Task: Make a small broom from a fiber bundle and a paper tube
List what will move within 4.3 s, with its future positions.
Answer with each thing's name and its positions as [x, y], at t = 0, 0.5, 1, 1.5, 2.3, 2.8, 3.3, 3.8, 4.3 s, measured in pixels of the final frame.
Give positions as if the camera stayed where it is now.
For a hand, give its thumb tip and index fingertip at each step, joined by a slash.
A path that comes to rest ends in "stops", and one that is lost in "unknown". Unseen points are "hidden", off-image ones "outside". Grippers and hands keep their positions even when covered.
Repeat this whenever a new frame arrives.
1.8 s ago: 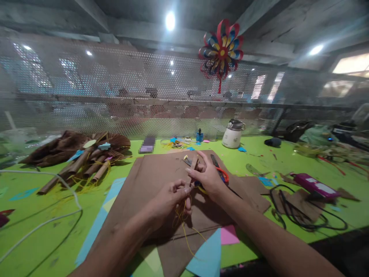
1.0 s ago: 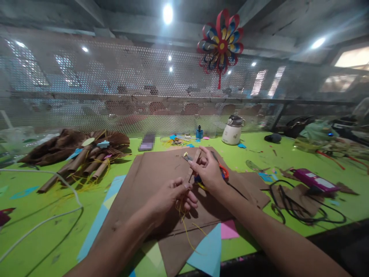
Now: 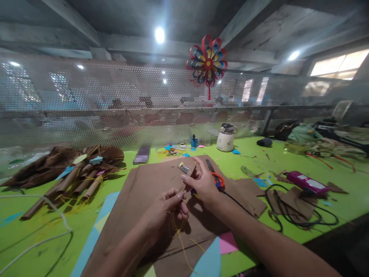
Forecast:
pleated brown paper bundle: [186, 185] [186, 187] [183, 188] [187, 192] [186, 192] [183, 190] [185, 195] stops
yellow string: [177, 226] [177, 226] [177, 226] [180, 230] [180, 231] [179, 229] [179, 234] [180, 233] [178, 227]
left hand: [186, 194]/[184, 200] [185, 196]/[184, 203] [181, 192]/[184, 199] [183, 193]/[187, 202] [185, 198]/[184, 210] [180, 193]/[185, 201] [183, 195]/[187, 205] [182, 195]/[190, 204] [170, 185]/[171, 183]
right hand: [183, 177]/[192, 158] [192, 165]/[193, 158] [195, 161]/[193, 162] [184, 178]/[190, 161] [188, 179]/[191, 160] [182, 178]/[190, 161] [189, 172]/[191, 161] [193, 170]/[190, 165] [191, 173]/[188, 168]

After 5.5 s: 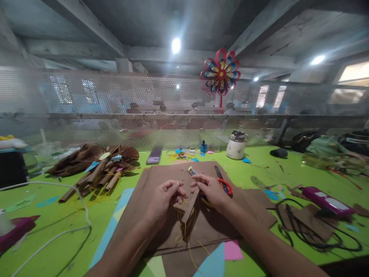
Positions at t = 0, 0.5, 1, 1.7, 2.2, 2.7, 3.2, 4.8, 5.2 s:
pleated brown paper bundle: [191, 205] [190, 205] [189, 205] [189, 198] [188, 195] [181, 193] [175, 191] hidden [179, 192]
blue hot glue gun: [227, 192] [227, 192] [227, 192] [227, 192] [227, 192] [227, 192] [210, 182] [201, 185] [201, 186]
yellow string: [184, 227] [184, 230] [189, 238] [187, 235] [184, 231] [183, 227] [182, 223] hidden [183, 222]
left hand: [183, 184]/[183, 186] [177, 179]/[173, 194] [189, 187]/[183, 182] [194, 196]/[196, 206] [191, 205]/[193, 205] unknown
right hand: [194, 183]/[191, 178] [195, 185]/[192, 180] [195, 184]/[192, 179] [201, 172]/[199, 172] [212, 161]/[214, 176] [217, 175]/[215, 170] [217, 187]/[214, 180] [204, 193]/[204, 201] [203, 194]/[204, 203]

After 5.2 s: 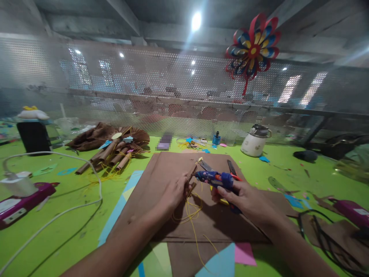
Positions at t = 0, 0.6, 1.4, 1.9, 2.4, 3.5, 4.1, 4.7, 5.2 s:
right hand: [216, 189]/[215, 197] [217, 187]/[215, 198] [217, 188]/[217, 200] [220, 184]/[220, 197] [220, 184]/[221, 198] [219, 187]/[221, 201] [223, 183]/[223, 196] [222, 183]/[222, 195] [219, 185]/[221, 198]

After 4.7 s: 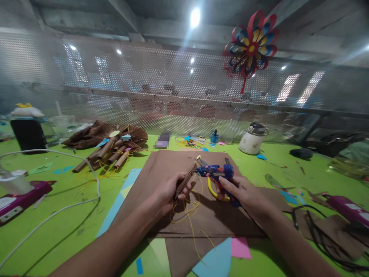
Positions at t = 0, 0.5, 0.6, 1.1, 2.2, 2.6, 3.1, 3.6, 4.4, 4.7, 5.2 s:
pleated brown paper bundle: [184, 182] [184, 182] [184, 182] [185, 183] [183, 181] [182, 181] [182, 180] [184, 182] [190, 190] [194, 189] [197, 186]
blue hot glue gun: [219, 173] [218, 175] [218, 175] [218, 176] [220, 174] [215, 182] [223, 171] [221, 174] [233, 178] stops
left hand: [188, 179]/[189, 182] [188, 178]/[192, 182] [188, 177]/[192, 181] [188, 176]/[196, 179] [187, 177]/[189, 179] [187, 175]/[188, 179] [186, 175]/[187, 179] [192, 174]/[192, 180] [197, 179]/[198, 183] [200, 183]/[200, 184] [203, 183]/[204, 185]
right hand: [219, 180]/[219, 192] [216, 182]/[218, 194] [216, 182]/[218, 194] [216, 182]/[217, 193] [219, 181]/[220, 194] [214, 191]/[216, 203] [222, 179]/[221, 189] [223, 176]/[223, 173] [198, 178]/[203, 184] [201, 177]/[206, 184] [204, 170]/[210, 182]

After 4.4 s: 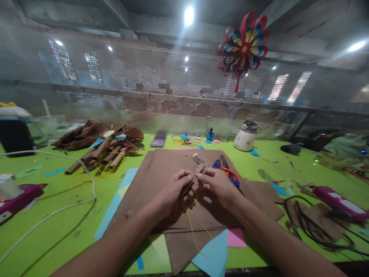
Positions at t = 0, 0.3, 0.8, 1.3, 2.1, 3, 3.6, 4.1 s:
pleated brown paper bundle: [187, 187] [192, 186] [194, 182] [195, 185] [181, 164] [167, 158] [168, 155] [184, 200]
yellow string: [189, 209] [189, 210] [189, 212] [189, 211] [187, 207] [192, 188] [206, 204] [218, 228]
left hand: [194, 176]/[195, 179] [197, 180]/[197, 181] [200, 180]/[201, 181] [200, 182]/[200, 185] [180, 164]/[188, 169] [168, 157]/[172, 159] [169, 153]/[175, 156] [183, 193]/[193, 209]
right hand: [195, 174]/[199, 180] [198, 174]/[203, 180] [201, 167]/[206, 179] [200, 168]/[203, 178] [195, 179]/[183, 193] [243, 188]/[233, 207] [250, 147]/[252, 158] [247, 177]/[230, 169]

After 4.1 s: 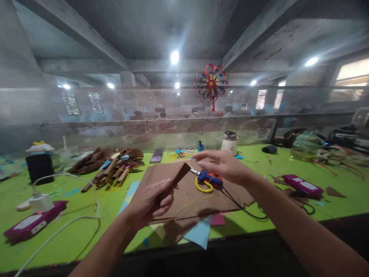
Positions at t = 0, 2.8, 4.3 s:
pleated brown paper bundle: [172, 185] [152, 259] [163, 265]
yellow string: [193, 200] outside outside
left hand: [171, 181]/[178, 191] [150, 259]/outside [159, 260]/outside
right hand: [201, 163]/[195, 162] [230, 166]/[236, 170] [234, 230]/[228, 239]

